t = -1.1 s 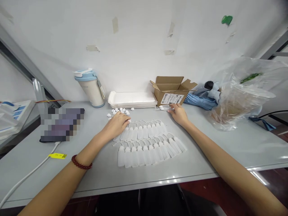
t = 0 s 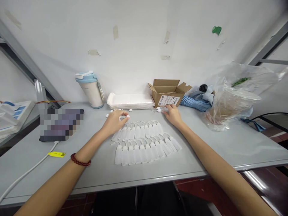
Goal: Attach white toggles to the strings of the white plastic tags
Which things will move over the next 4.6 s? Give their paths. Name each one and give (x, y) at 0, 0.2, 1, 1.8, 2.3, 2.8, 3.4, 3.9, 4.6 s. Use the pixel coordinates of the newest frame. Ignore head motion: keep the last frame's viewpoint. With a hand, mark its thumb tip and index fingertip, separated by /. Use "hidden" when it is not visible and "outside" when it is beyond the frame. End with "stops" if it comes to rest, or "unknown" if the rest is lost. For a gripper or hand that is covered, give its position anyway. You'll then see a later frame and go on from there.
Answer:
small white toggle: (128, 116) (128, 119) (136, 125) (140, 124) (138, 125) (140, 128) (141, 126) (141, 125) (140, 128)
translucent white plastic tag: (166, 110) (164, 116) (161, 122) (147, 127) (146, 128) (147, 128) (147, 125) (147, 125) (148, 128)
left hand: (129, 117)/(129, 117) (129, 119)/(128, 119) (137, 126)/(136, 126) (141, 124)/(142, 123) (141, 126)/(142, 127) (143, 129)/(143, 131) (142, 125)/(142, 131) (141, 126)/(142, 128) (143, 130)/(141, 133)
right hand: (164, 112)/(164, 107) (163, 117)/(164, 119) (159, 120)/(165, 125) (146, 131)/(146, 129) (144, 131)/(144, 129) (148, 125)/(147, 127) (149, 123)/(149, 124) (148, 122)/(148, 124) (150, 127)/(145, 128)

